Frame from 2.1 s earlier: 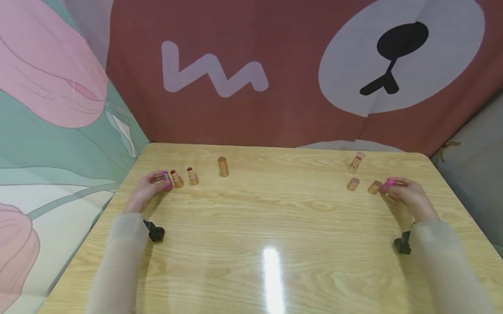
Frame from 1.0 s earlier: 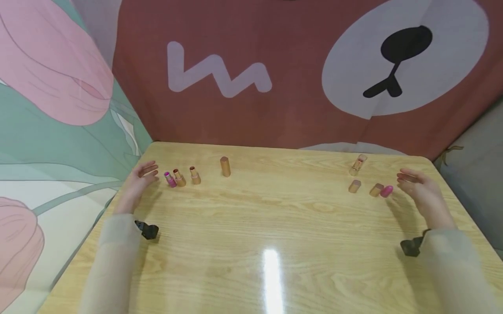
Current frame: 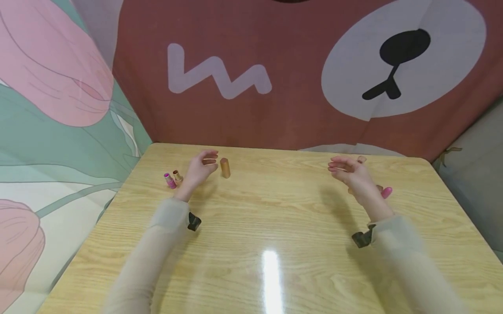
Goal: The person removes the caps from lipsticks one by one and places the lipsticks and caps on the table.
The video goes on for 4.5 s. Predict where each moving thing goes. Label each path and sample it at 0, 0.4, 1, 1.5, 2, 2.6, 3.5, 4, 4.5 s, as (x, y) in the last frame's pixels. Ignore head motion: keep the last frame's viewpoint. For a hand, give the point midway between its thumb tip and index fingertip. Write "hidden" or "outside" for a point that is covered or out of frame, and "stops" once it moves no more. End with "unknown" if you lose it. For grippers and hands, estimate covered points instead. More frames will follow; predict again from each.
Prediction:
bronze lipstick cap: (225, 163) (225, 163) (226, 164) (237, 163) (254, 165) (262, 166) (263, 168) (254, 159) (243, 162)
bronze lipstick tube: (226, 174) (226, 174) (228, 173) (241, 175) (259, 179) (266, 181) (268, 184) (272, 182) (278, 179)
left hand: (219, 158) (223, 160) (229, 163) (239, 160) (258, 163) (267, 164) (267, 163) (257, 155) (247, 159)
right hand: (333, 165) (315, 169) (296, 172) (284, 174) (272, 175) (268, 176) (267, 176) (271, 180) (280, 177)

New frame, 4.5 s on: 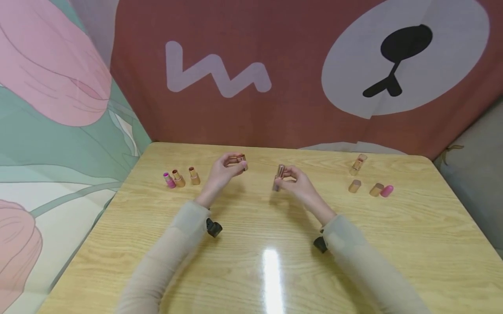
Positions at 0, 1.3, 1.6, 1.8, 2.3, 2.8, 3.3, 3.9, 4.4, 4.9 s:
bronze lipstick cap: (243, 161) (227, 169) (223, 169) (222, 171) (224, 176) stops
bronze lipstick tube: (278, 178) (300, 174) (308, 174) (313, 175) (317, 182) stops
left hand: (247, 158) (231, 166) (227, 167) (225, 170) (226, 175) (226, 176) (227, 178) (226, 176) (230, 163) (247, 169)
right hand: (280, 176) (302, 173) (309, 173) (314, 173) (319, 177) (316, 181) (317, 181) (334, 173) (359, 152) (366, 157)

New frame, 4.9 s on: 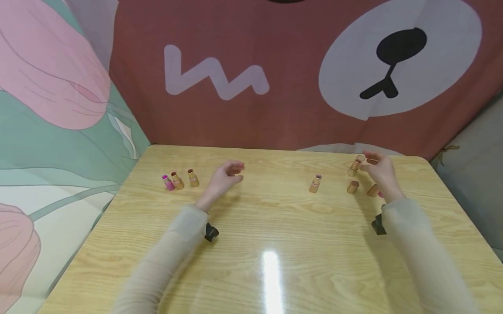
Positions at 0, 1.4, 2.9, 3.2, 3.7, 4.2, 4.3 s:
clear pink lipstick cap: (358, 162) (339, 152) (281, 173) (279, 173) (279, 170) (284, 165) (285, 165)
shiny gold lipstick tube: (353, 171) (331, 158) (274, 186) (272, 184) (270, 185) (261, 181) (259, 180)
left hand: (246, 170) (266, 176) (281, 179) (280, 180) (277, 179) (267, 176) (265, 175)
right hand: (364, 158) (349, 145) (284, 168) (282, 169) (282, 166) (288, 162) (289, 162)

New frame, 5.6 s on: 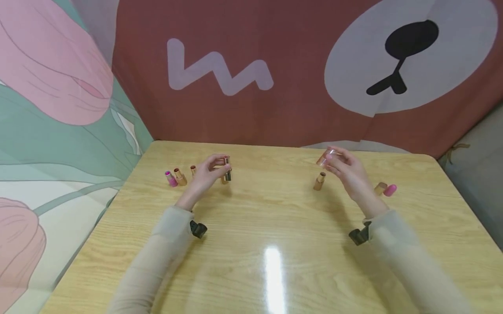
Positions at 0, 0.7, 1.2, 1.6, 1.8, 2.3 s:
clear pink lipstick cap: (325, 157) (340, 169) (339, 178) (339, 183) stops
shiny gold lipstick tube: (227, 169) (211, 175) (210, 180) stops
left hand: (232, 161) (213, 168) (212, 173) (213, 177) stops
right hand: (329, 153) (340, 164) (340, 174) (340, 179) (339, 180) (337, 183)

